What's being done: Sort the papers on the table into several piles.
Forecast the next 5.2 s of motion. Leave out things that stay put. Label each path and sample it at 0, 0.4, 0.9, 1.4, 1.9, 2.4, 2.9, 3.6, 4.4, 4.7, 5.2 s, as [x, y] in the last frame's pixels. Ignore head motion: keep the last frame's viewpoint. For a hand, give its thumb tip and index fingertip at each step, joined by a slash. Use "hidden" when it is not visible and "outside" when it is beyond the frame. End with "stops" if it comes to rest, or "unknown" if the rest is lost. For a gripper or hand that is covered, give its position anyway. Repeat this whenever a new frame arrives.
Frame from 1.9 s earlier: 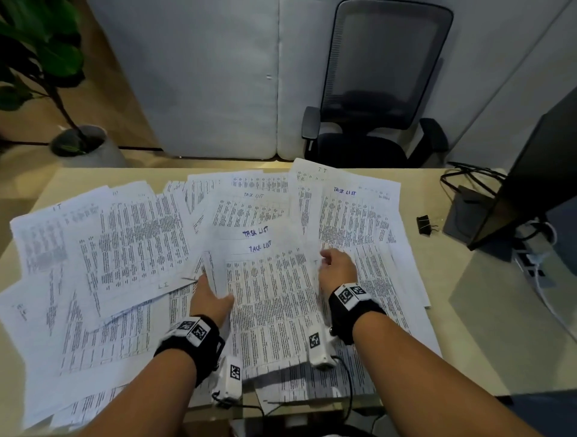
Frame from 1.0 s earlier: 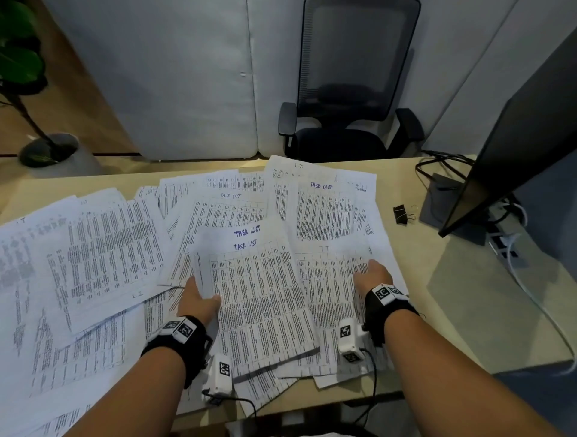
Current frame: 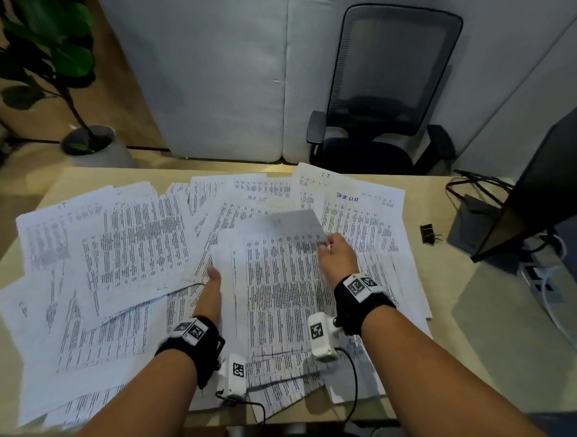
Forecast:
stack of printed papers: [269, 311] [274, 257] [266, 245] [261, 246] [258, 243] [267, 232] [273, 282] [274, 281] [272, 287] [268, 288] [270, 279]
printed table sheet: [380, 279] [380, 279] [380, 279] [380, 279] [380, 279] [380, 279] [358, 312] [365, 285] [312, 236] [289, 202] [280, 258]
left hand: [213, 261]/[219, 280] [227, 254]/[223, 238] [228, 249]/[203, 226] [233, 254]/[222, 240] [232, 238]/[224, 231] [232, 253]/[231, 252] [236, 293]/[235, 293] [238, 292]/[236, 294] [239, 292]/[219, 249] [236, 288]/[219, 249] [245, 284]/[231, 268]
right hand: [323, 245]/[321, 244] [319, 264]/[332, 229] [303, 255]/[318, 216] [296, 265]/[297, 247] [309, 211]/[305, 176] [308, 251]/[316, 244] [381, 307]/[402, 292] [404, 268]/[401, 263] [362, 232]/[351, 218] [344, 192]/[339, 178] [323, 250]/[317, 242]

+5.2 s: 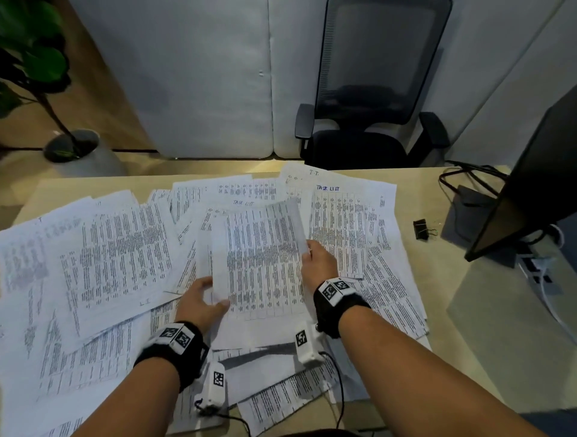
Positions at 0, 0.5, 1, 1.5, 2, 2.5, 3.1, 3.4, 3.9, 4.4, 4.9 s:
stack of printed papers: [257, 288] [256, 281] [264, 279] [265, 286] [260, 297] [260, 328] [267, 257] [256, 260] [271, 257] [260, 283] [260, 281]
printed sheets headed TASK LIST: [339, 230] [339, 230] [363, 284] [376, 300] [350, 269] [227, 335] hidden hidden hidden hidden hidden
pair of printed sheets: hidden hidden hidden hidden [328, 231] [328, 231] [328, 231] [328, 231] [328, 231] [328, 231] [338, 225]
left hand: [230, 295]/[216, 279] [221, 303]/[210, 280] [231, 305]/[224, 280] [230, 319]/[223, 289] [222, 327]/[223, 293] [211, 282]/[222, 294] [220, 282]/[195, 239] [217, 272]/[197, 249] [232, 266]/[227, 261] [226, 289]/[218, 284] [226, 288]/[218, 283]
right hand: [311, 255]/[305, 246] [359, 260]/[365, 246] [385, 293]/[396, 275] [401, 271]/[403, 269] [380, 226]/[376, 221] [319, 266]/[317, 265] [301, 268]/[320, 237] [306, 266]/[312, 236] [318, 253]/[322, 246] [354, 247]/[361, 237] [370, 256]/[373, 248]

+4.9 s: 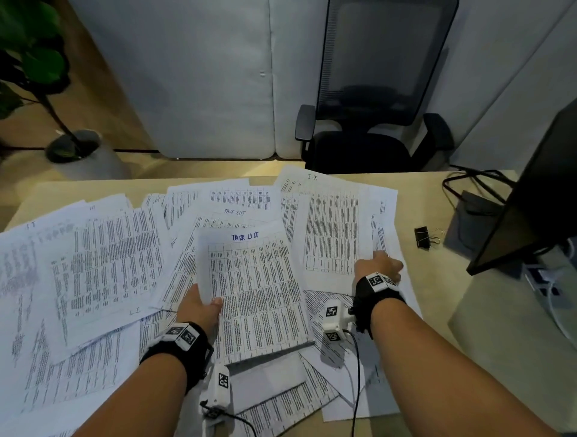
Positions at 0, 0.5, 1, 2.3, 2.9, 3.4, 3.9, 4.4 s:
stack of printed papers: [254, 290] [256, 293] [256, 324] [255, 292] [256, 296] [257, 296] [250, 312] [245, 308]
pair of printed sheets: [334, 234] [344, 196] [254, 255] hidden hidden hidden hidden hidden
pair of printed sheets: [325, 311] [325, 311] hidden [344, 299] [343, 242] [339, 204] [273, 214] [251, 259]
left hand: [218, 297]/[210, 292] [219, 299]/[213, 294] [189, 272]/[204, 289] [223, 300]/[210, 289] [223, 302]/[208, 291] [223, 305]/[208, 291] [226, 303]/[212, 297] [232, 308]/[210, 293]
right hand: [368, 265]/[371, 256] [374, 218]/[369, 211] [329, 251]/[334, 224] [385, 295]/[394, 287] [384, 256]/[383, 255] [383, 234]/[379, 233] [325, 204]/[317, 201] [312, 250]/[308, 253]

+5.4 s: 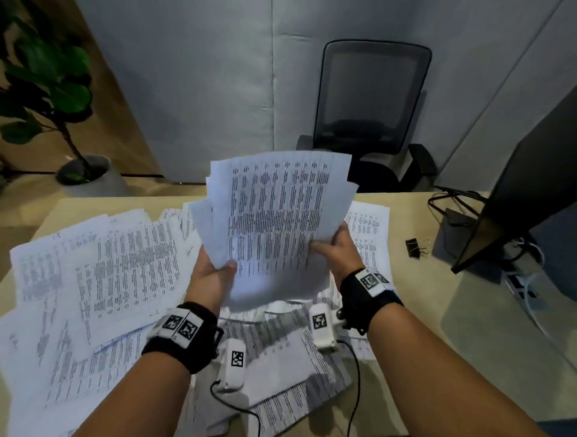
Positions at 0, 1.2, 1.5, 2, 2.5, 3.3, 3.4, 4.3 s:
stack of printed papers: [275, 225] [274, 242] [265, 284] [265, 287] [265, 286] [254, 322] [247, 328] [257, 294]
printed table sheets: [370, 252] [370, 252] [370, 252] [355, 244] [352, 247] [285, 237] [272, 249] hidden
printed table sheet: [371, 221] [371, 221] [371, 221] [371, 221] [371, 221] hidden hidden [352, 238]
left hand: [235, 264]/[227, 237] [251, 262]/[243, 262] [237, 294]/[229, 294] [236, 298]/[228, 296] [237, 297]/[228, 295] [230, 305]/[219, 276] [218, 289]/[227, 294] [232, 310]/[216, 301]
right hand: [310, 247]/[321, 223] [320, 253]/[322, 241] [366, 261]/[366, 253] [375, 273]/[388, 263] [356, 276]/[358, 279] [338, 231]/[344, 218] [332, 244]/[344, 230] [344, 269]/[350, 257]

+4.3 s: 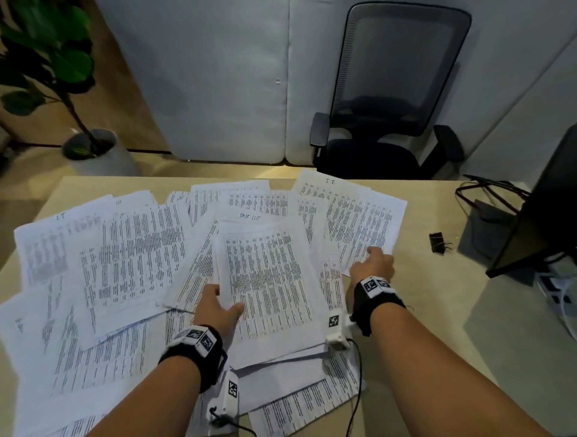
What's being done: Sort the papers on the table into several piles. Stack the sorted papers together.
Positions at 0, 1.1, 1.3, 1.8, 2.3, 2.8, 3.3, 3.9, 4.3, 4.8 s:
stack of printed papers: [269, 287] [267, 294] [267, 309] [276, 269] [257, 263] [256, 259] [268, 243] [388, 262] [401, 267] [396, 265]
printed table sheet: [371, 230] [319, 189] [281, 233] hidden hidden hidden hidden hidden hidden hidden
left hand: [242, 302]/[225, 293] [236, 304]/[227, 295] [229, 280]/[222, 287] [237, 285]/[218, 261] [217, 268]/[186, 243] [229, 274]/[216, 262] [236, 248]/[219, 240] [286, 310]/[277, 268] [277, 319]/[275, 278] [276, 318]/[279, 283]
right hand: [362, 264]/[369, 250] [377, 230]/[379, 225] [355, 242]/[350, 238] [321, 297]/[326, 263] [295, 273]/[311, 239] [294, 285]/[297, 265] [325, 270]/[326, 260] [438, 302]/[434, 291] [460, 305]/[456, 298] [447, 304]/[456, 284]

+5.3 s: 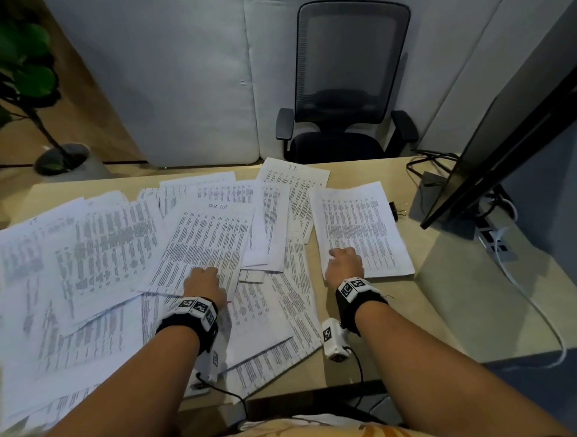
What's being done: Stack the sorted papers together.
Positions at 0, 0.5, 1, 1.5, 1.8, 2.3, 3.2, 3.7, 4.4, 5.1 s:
printed sheet headed TASK LIST: [200, 248] [200, 248] [200, 248] [225, 263] [219, 259] [229, 266] [190, 273] [202, 288] [198, 248] [206, 256]
printed sheet marked IT: [108, 257] [108, 257] [108, 257] [108, 257] [108, 257] [114, 252] [146, 249] [185, 310] [208, 194] hidden
left hand: [218, 288]/[214, 275] [169, 297]/[145, 285] [167, 292]/[155, 284] [179, 314]/[179, 300] [165, 313]/[169, 288] [105, 311]/[59, 304] [98, 268]/[95, 267] [136, 253]/[131, 265] [94, 240]/[133, 245] [133, 246]/[140, 239]
right hand: [335, 261]/[331, 251] [276, 300]/[275, 303] [269, 293]/[272, 296] [257, 266]/[281, 253] [252, 261]/[256, 260] [268, 269]/[265, 269] [227, 236]/[224, 234] [212, 242]/[201, 237] [241, 221]/[242, 221] [230, 238]/[226, 224]

